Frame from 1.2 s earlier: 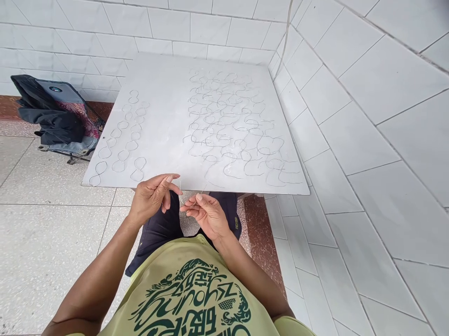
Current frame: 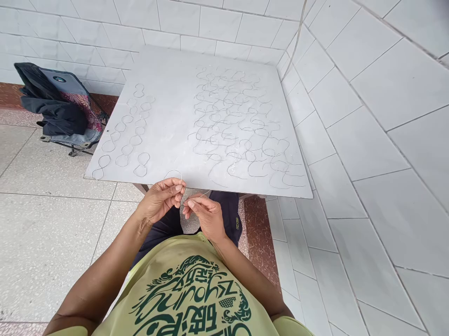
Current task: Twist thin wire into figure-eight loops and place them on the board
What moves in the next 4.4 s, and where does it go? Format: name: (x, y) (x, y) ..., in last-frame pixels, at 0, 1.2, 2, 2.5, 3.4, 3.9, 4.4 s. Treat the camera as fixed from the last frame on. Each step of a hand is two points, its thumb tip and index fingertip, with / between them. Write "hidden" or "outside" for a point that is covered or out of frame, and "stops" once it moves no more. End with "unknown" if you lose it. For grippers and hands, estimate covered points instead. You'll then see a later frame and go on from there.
thin wire piece: (182, 188) (184, 196) (181, 190) (178, 195) (184, 189) (184, 184) (188, 163)
left hand: (183, 188)/(185, 186) (185, 201)/(190, 192) (167, 173)/(186, 179) (175, 169)/(186, 182) (182, 184)/(186, 191) (188, 186)/(186, 190) (181, 168)/(181, 171)
right hand: (190, 203)/(185, 205) (195, 197)/(190, 205) (196, 195)/(191, 200) (186, 201)/(182, 204) (196, 192)/(192, 195) (196, 191)/(190, 193) (198, 198)/(192, 204)

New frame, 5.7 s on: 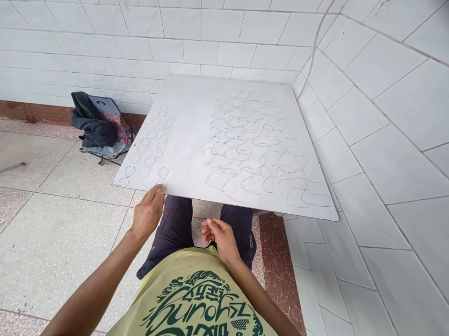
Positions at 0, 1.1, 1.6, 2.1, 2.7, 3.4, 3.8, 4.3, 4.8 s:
thin figure-eight wire: (163, 178) (167, 187) (191, 202) (187, 203) (184, 203) (185, 205) (186, 206) (188, 207) (189, 209)
left hand: (163, 198)/(168, 188) (165, 202)/(166, 200) (185, 215)/(185, 214) (185, 212)/(187, 216) (179, 211)/(180, 216) (183, 214)/(184, 215) (184, 213)/(186, 215) (180, 198)/(183, 203) (180, 197)/(177, 206)
right hand: (207, 219)/(204, 226) (193, 217)/(190, 225) (190, 205)/(191, 215) (197, 201)/(196, 210) (206, 200)/(199, 208) (200, 204)/(195, 214) (194, 209)/(191, 216) (196, 210)/(194, 219) (203, 210)/(200, 220)

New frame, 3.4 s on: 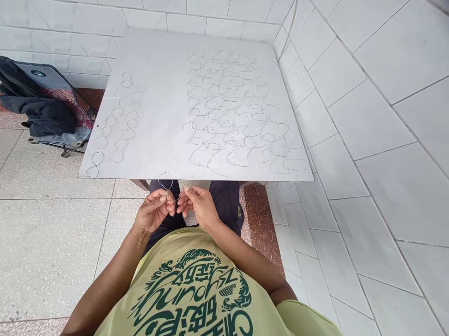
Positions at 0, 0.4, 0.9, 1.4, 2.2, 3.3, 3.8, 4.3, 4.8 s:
thin figure-eight wire: (168, 189) (170, 189) (172, 191) (174, 193) (177, 191) (172, 194) (175, 190) (173, 192) (177, 186)
left hand: (168, 198)/(170, 199) (169, 197)/(172, 199) (162, 182)/(167, 187) (162, 181)/(160, 192) (166, 184)/(174, 181) (165, 189)/(172, 187) (159, 177)/(167, 178) (167, 172)/(172, 181) (171, 189)/(172, 194)
right hand: (184, 185)/(181, 197) (179, 191)/(178, 199) (182, 192)/(181, 202) (189, 191)/(188, 201) (183, 200)/(179, 209) (179, 200)/(179, 210) (182, 193)/(177, 200) (185, 192)/(184, 202) (190, 187)/(184, 194)

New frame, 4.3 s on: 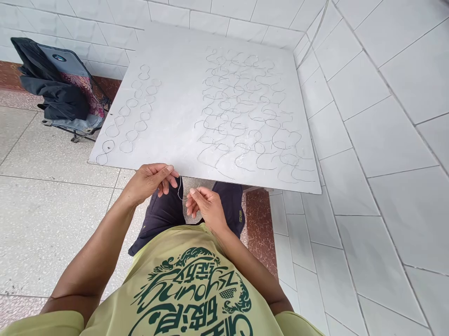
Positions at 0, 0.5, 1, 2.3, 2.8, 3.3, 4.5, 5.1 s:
thin figure-eight wire: (180, 187) (184, 181) (182, 177) (198, 43) stops
thin figure-eight wire: (153, 87) (153, 87) (153, 87) (153, 87) (153, 87) (153, 87) hidden (170, 67)
left hand: (175, 166)/(178, 176) (177, 184)/(177, 189) (181, 183)/(178, 187) (192, 48)/(188, 47) (184, 36)/(178, 38) (136, 68)/(131, 63) unknown

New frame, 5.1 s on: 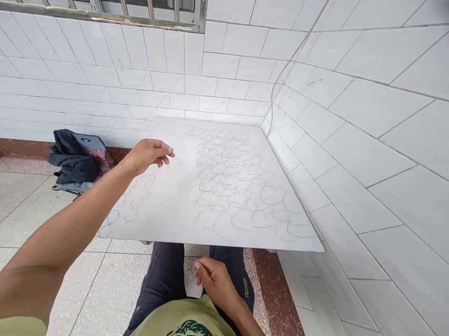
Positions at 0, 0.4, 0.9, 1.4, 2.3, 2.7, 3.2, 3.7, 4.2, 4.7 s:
thin figure-eight wire: (176, 158) (198, 215) (199, 228) (208, 227) (198, 237) (196, 239) (195, 241) (193, 237) stops
left hand: (175, 151)/(170, 155) (192, 205)/(187, 208) (203, 233)/(199, 235) (204, 243)/(208, 229) (197, 238)/(201, 231) (200, 243)/(199, 248) (197, 245)/(198, 241) (190, 240)/(194, 236) (190, 235)/(190, 233) (197, 242)/(195, 238)
right hand: (198, 263)/(197, 280) (208, 224)/(205, 218) (208, 237)/(195, 229) (207, 229)/(208, 245) (205, 237)/(201, 238) (202, 240)/(198, 239) (208, 233)/(201, 245) (205, 235)/(203, 249) (214, 234)/(201, 241) (197, 243)/(198, 250)

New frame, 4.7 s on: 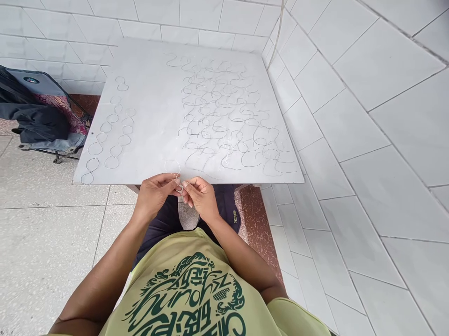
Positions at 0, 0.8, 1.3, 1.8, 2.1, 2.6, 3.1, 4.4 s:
thin figure-eight wire: (178, 176) (168, 173) (166, 174) (168, 179) (169, 181) (173, 183) stops
left hand: (182, 180)/(181, 178) (156, 167)/(152, 184) (155, 166)/(151, 182) (162, 170)/(158, 188) (161, 170)/(160, 183) (167, 176)/(171, 185) (170, 175)/(179, 180) (170, 178)/(173, 183)
right hand: (182, 181)/(185, 188) (189, 181)/(174, 192) (180, 186)/(173, 186) (174, 187)/(171, 194) (174, 187)/(172, 196) (178, 188)/(178, 197) (180, 187)/(179, 196) (184, 186)/(182, 196)

